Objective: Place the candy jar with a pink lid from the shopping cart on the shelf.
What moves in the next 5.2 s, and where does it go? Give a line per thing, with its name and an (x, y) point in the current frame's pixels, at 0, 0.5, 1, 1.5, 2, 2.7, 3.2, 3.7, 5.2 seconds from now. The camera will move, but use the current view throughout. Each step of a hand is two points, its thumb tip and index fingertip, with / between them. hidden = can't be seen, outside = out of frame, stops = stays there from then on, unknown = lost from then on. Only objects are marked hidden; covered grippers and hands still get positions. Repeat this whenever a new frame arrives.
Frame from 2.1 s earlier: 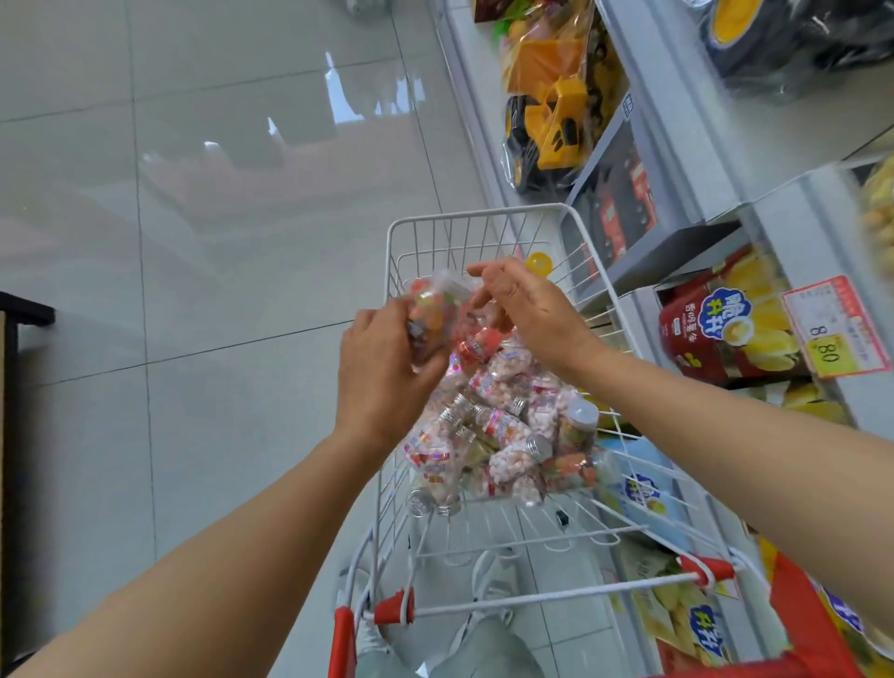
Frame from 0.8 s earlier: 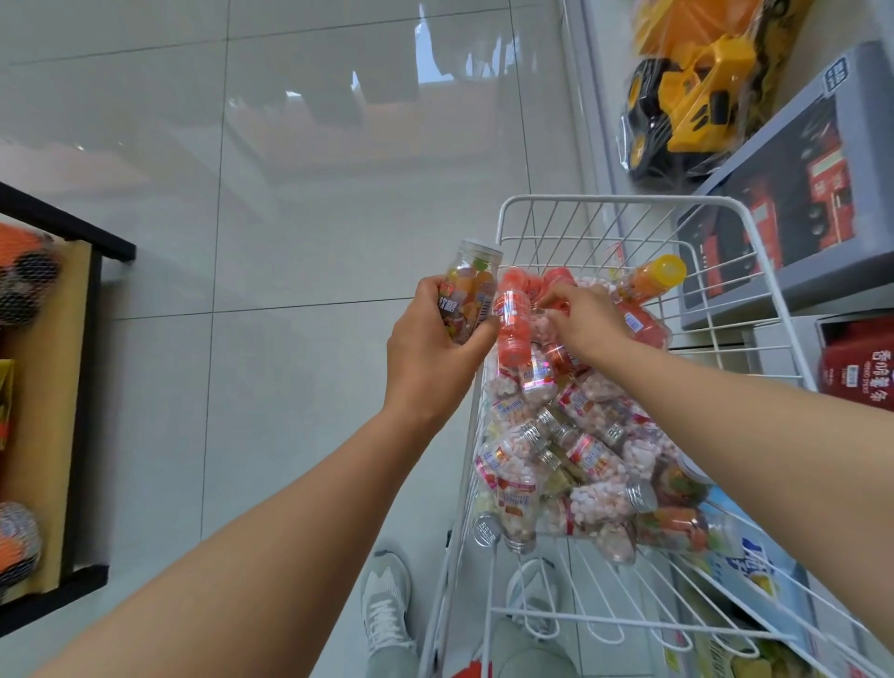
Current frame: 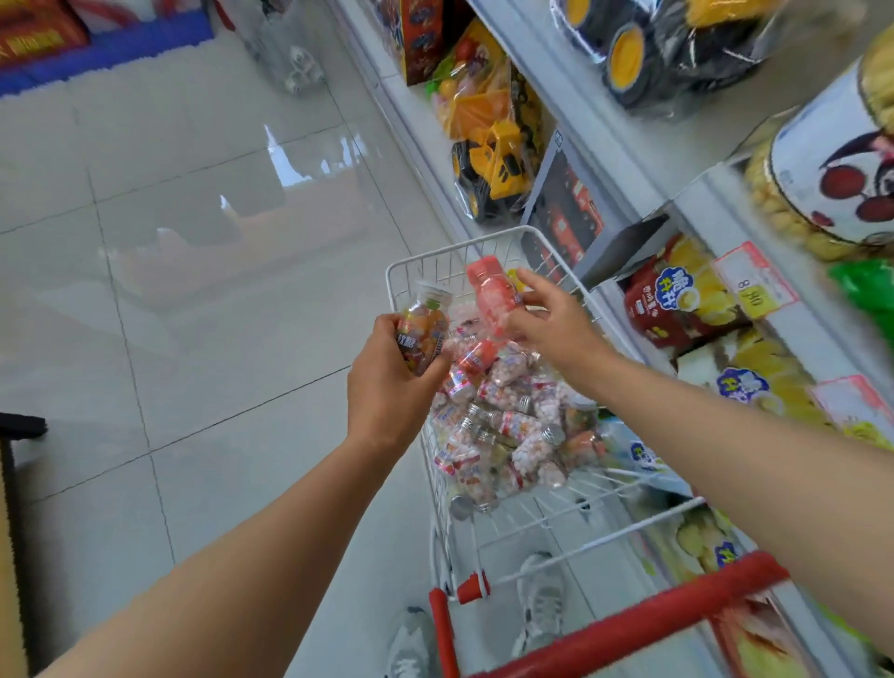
clear jar of mixed candy with silver lid: (422, 327) (752, 326) hidden hidden hidden hidden hidden hidden hidden
candy jar with pink lid: (494, 292) outside hidden hidden hidden hidden hidden hidden hidden
left hand: (452, 348)/(420, 322) (782, 392)/(747, 336) unknown
right hand: (494, 314)/(504, 270) outside unknown

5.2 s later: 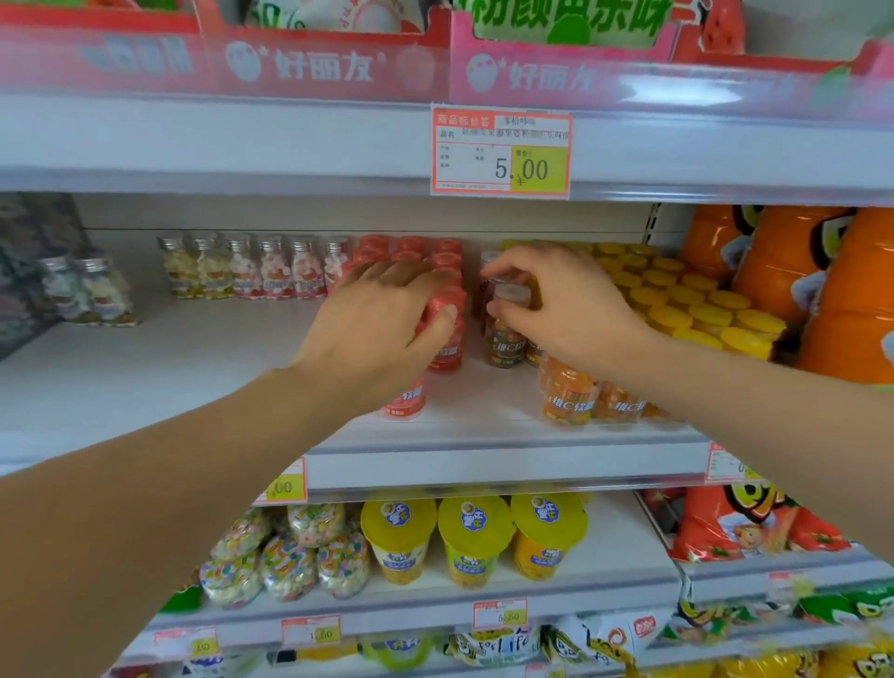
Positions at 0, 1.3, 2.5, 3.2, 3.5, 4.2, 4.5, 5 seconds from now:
candy jar with pink lid: (446, 328) hidden hidden hidden hidden hidden hidden (399, 360)
candy jar with pink lid: hidden outside outside outside outside outside outside (216, 549)
candy jar with pink lid: hidden outside outside outside outside outside outside (312, 546)
left hand: (450, 302)/(449, 281) outside outside outside outside outside outside (252, 548)/(262, 560)
right hand: (489, 303)/(482, 274) outside outside outside outside outside outside (306, 527)/(330, 450)

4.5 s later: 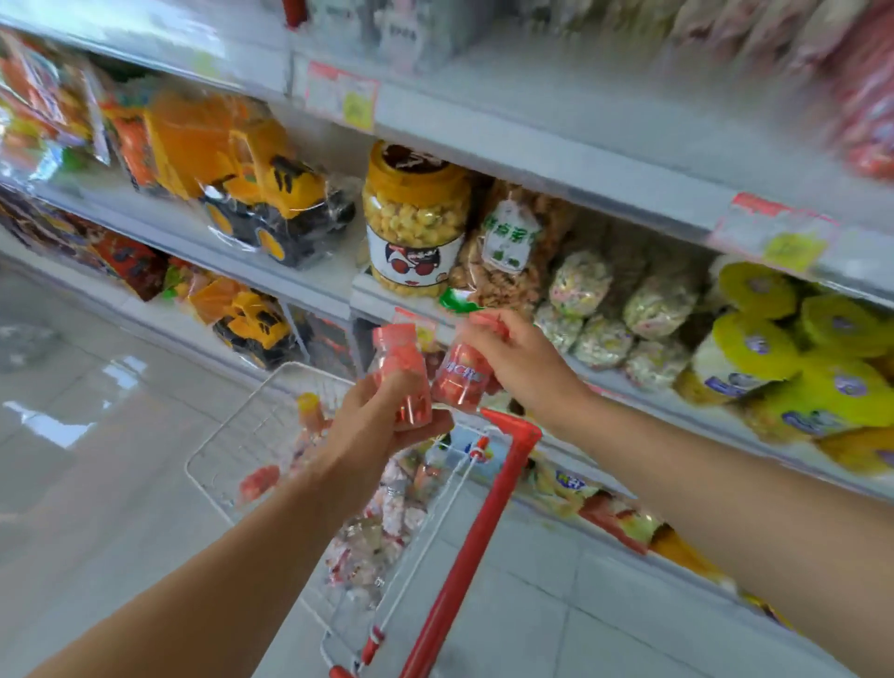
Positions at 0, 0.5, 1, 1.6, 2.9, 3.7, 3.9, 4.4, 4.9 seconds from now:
candy jar with pink lid: (402, 373) outside outside outside outside outside outside hidden hidden
candy jar with pink lid: (467, 363) outside outside outside outside outside outside hidden hidden
left hand: (428, 378)/(427, 379) outside outside outside outside outside outside (400, 404)/(415, 392) (233, 513)/(212, 490)
right hand: (455, 317)/(461, 323) outside outside outside outside outside outside (452, 398)/(440, 391) (307, 475)/(303, 467)

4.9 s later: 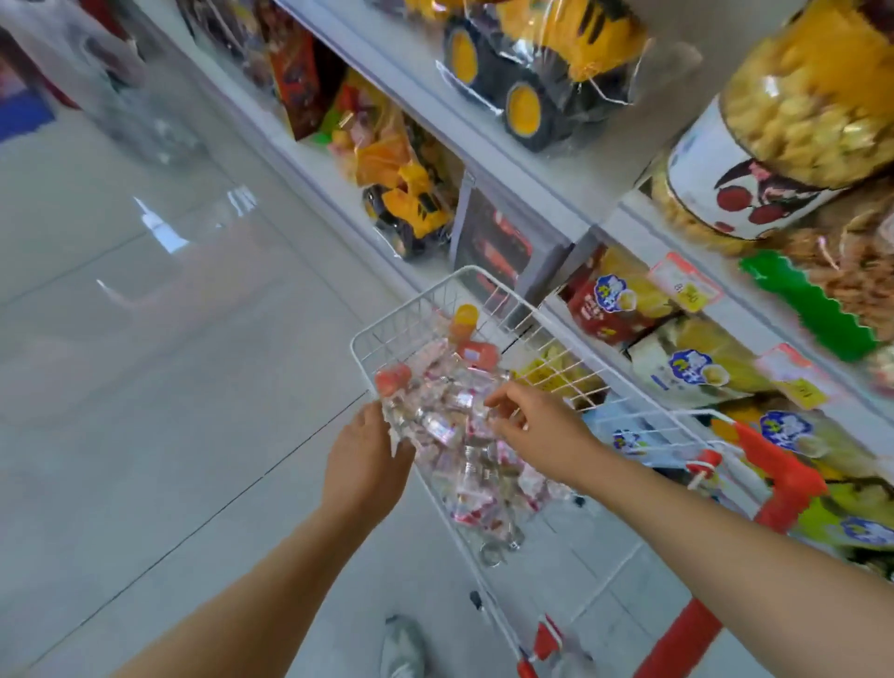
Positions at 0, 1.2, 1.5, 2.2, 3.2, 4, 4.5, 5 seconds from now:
candy jar with pink lid: (393, 379) (392, 398) (395, 380) (402, 368) (397, 352) (401, 353) (416, 361) (683, 310)
candy jar with pink lid: (478, 355) (478, 355) (478, 355) hidden (474, 352) (482, 355) (473, 340) (806, 304)
left hand: (408, 428)/(383, 390) (394, 412)/(359, 374) (397, 409)/(361, 374) (391, 408)/(359, 377) (422, 345)/(396, 353) (426, 345)/(397, 354) (439, 350)/(415, 360) (708, 284)/(683, 310)
right hand: (493, 416)/(485, 403) (387, 395)/(374, 379) (412, 403)/(396, 387) (418, 377)/(413, 359) (477, 381)/(473, 368) (480, 362)/(466, 347) (493, 343)/(497, 331) (805, 368)/(761, 293)

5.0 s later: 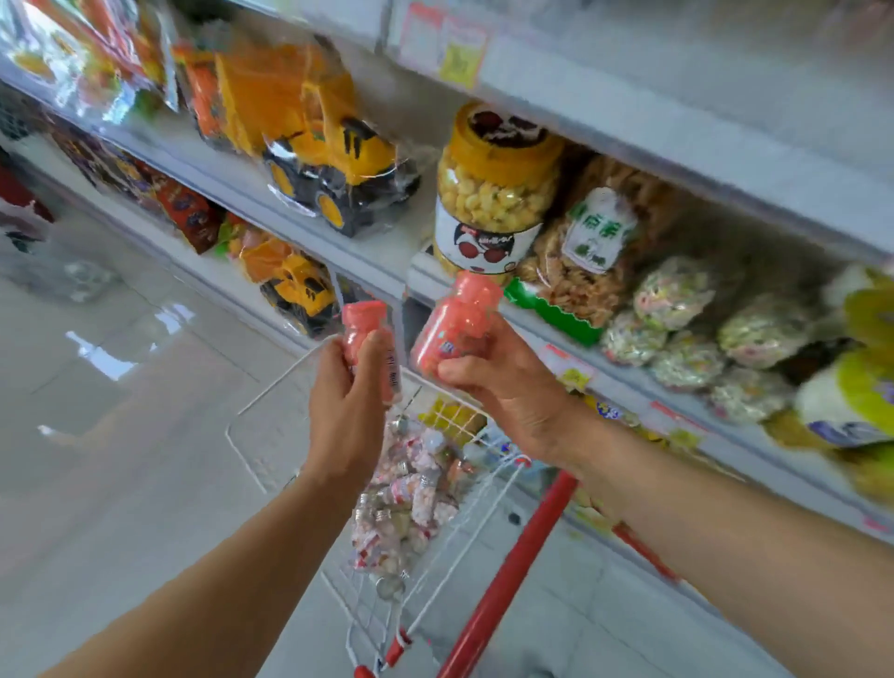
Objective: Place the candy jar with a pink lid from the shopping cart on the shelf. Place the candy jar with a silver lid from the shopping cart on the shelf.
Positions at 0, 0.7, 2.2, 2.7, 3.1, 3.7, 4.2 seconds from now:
candy jar with pink lid: (370, 350) outside outside outside outside hidden hidden
candy jar with pink lid: (455, 326) outside outside outside outside outside hidden
left hand: (378, 329)/(384, 347) outside outside outside outside outside (341, 462)/(355, 444)
right hand: (436, 373)/(434, 323) outside outside outside outside outside (412, 439)/(409, 443)

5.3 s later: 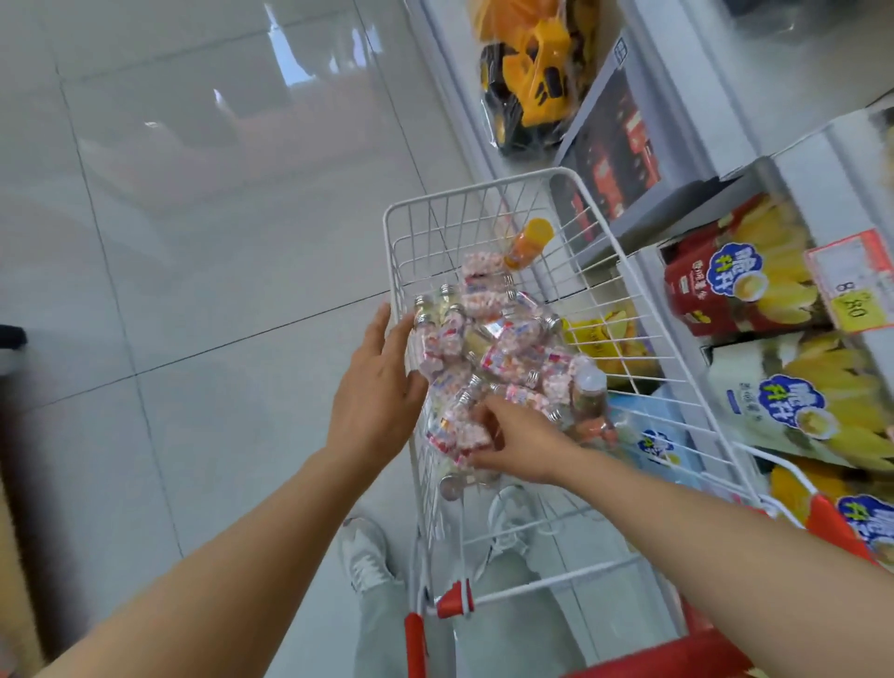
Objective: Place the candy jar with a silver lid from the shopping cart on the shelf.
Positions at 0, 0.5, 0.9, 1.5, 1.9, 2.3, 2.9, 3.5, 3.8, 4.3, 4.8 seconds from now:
small pink candy bottle with silver lid: (471, 436) (471, 297) (388, 330) (394, 345) (461, 256) (648, 125) hidden hidden hidden hidden hidden
small pink candy bottle with silver lid: (450, 417) (450, 417) (450, 417) (458, 415) (533, 262) (728, 141) hidden hidden hidden hidden hidden
left hand: (419, 364)/(410, 305) (466, 295)/(468, 310) (390, 301)/(402, 316) (399, 316)/(407, 330) (482, 234)/(481, 246) (698, 104)/(679, 133) unknown
right hand: (465, 455)/(475, 417) (495, 324)/(501, 309) (464, 385)/(460, 362) (460, 402)/(472, 381) (553, 229)/(549, 204) (774, 65)/(763, 50) unknown

